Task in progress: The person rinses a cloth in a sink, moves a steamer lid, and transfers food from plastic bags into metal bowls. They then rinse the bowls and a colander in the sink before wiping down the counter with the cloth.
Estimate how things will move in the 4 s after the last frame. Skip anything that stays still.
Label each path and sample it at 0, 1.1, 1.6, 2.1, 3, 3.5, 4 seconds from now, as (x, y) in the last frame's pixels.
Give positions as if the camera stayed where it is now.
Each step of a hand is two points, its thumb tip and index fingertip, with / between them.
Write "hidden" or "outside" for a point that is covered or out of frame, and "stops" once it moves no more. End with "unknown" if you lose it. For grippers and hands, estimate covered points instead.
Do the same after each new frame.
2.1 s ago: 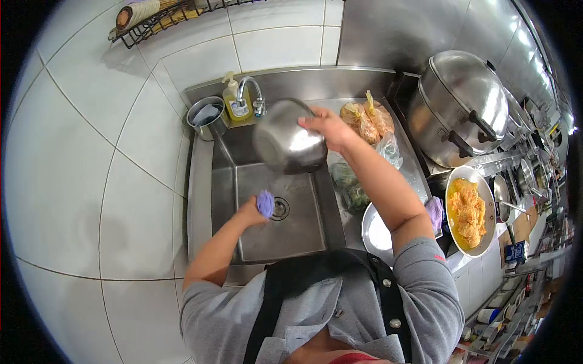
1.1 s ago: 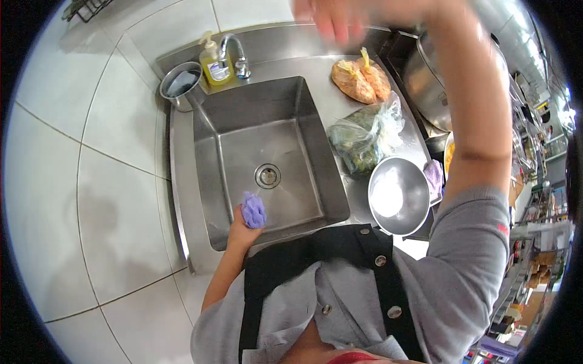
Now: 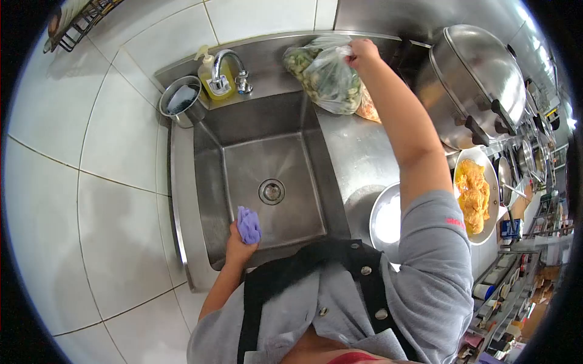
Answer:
purple cloth: (248, 226) (249, 222) (248, 222) (248, 221) (250, 212) (215, 197) (442, 281)
large steel mixing bowl: (386, 218) (386, 218) (386, 218) (386, 218) (391, 196) (352, 220) (486, 287)
plastic bag of green vegetables: (325, 76) (320, 79) (331, 80) (331, 84) stops
left hand: (256, 237)/(239, 220) (260, 233)/(241, 215) (259, 233)/(240, 216) (258, 235)/(238, 215) (264, 225)/(257, 209) (223, 206)/(208, 190) (442, 282)/(449, 263)
right hand: (349, 44)/(354, 41) (304, 103)/(296, 82) (327, 89)/(320, 75) (318, 106)/(309, 88) (412, 206)/(409, 207) (376, 205)/(380, 189) (463, 296)/(466, 286)

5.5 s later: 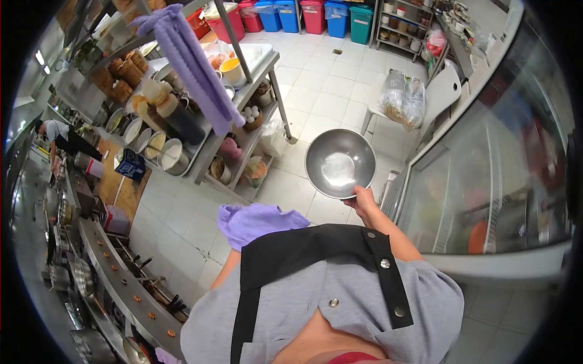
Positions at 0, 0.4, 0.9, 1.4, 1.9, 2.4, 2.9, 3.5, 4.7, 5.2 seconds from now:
purple cloth: (258, 223) (260, 132) (286, 67) (276, 41) (261, 24) (241, 9) (217, 16) (196, 31) (191, 33) (187, 5)
large steel mixing bowl: (340, 164) (331, 105) (328, 55) (284, 14) (258, 12) (206, 22) (162, 51) (158, 67) stops
left hand: (234, 213)/(246, 206) (280, 130)/(281, 126) (295, 66)/(292, 67) (280, 37)/(274, 39) (266, 20)/(261, 23) (243, 7)/(237, 9) (217, 16)/(213, 17) (194, 30)/(188, 36) (202, 34)/(200, 37) (201, 1)/(198, 3)
right hand: (352, 189)/(349, 185) (346, 120)/(344, 119) (344, 59)/(341, 62) (304, 16)/(300, 9) (275, 13)/(273, 9) (222, 19)/(218, 17) (179, 40)/(173, 40) (184, 35)/(186, 38) (179, 32)/(176, 33) (175, 8)/(173, 7)

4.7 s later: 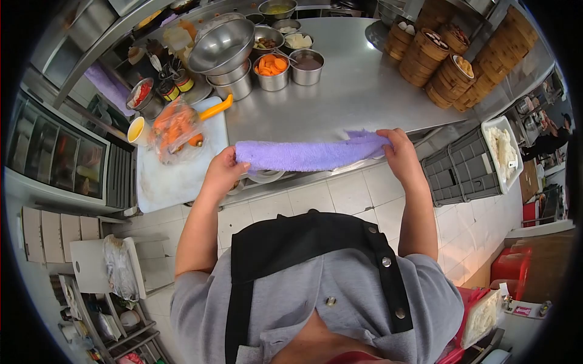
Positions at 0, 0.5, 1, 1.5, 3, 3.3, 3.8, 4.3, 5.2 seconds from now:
purple cloth: (310, 154) (304, 128) (301, 138) (398, 112) (230, 138) (212, 178) (186, 177) (250, 123) (239, 199)
left hand: (246, 160)/(246, 152) (143, 146)/(149, 136) (298, 121)/(296, 109) (254, 151)/(261, 142) (195, 181)/(197, 176) (194, 181)/(197, 176) (189, 179)/(191, 173) (188, 179)/(191, 176) (252, 151)/(254, 139)
right hand: (386, 145)/(382, 133) (443, 129)/(451, 115) (313, 130)/(315, 116) (392, 112)/(399, 99) (265, 125)/(257, 114) (253, 184)/(238, 171) (232, 179)/(215, 180) (261, 139)/(252, 122) (249, 184)/(254, 159)

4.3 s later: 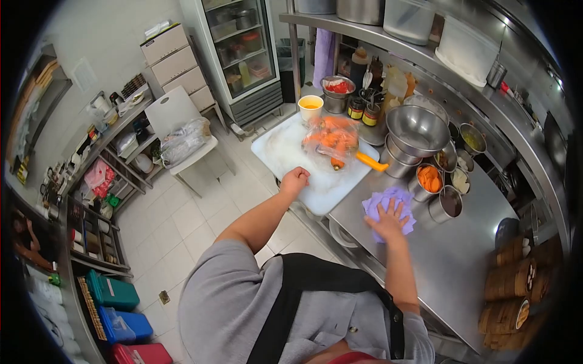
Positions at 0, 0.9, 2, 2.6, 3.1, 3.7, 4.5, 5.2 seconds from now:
purple cloth: (389, 212) (342, 248) outside hidden hidden hidden hidden hidden
left hand: (303, 176)/(307, 176) (361, 217)/(371, 213) outside outside outside unknown
right hand: (372, 216)/(380, 199) (332, 230)/(354, 222) outside unknown

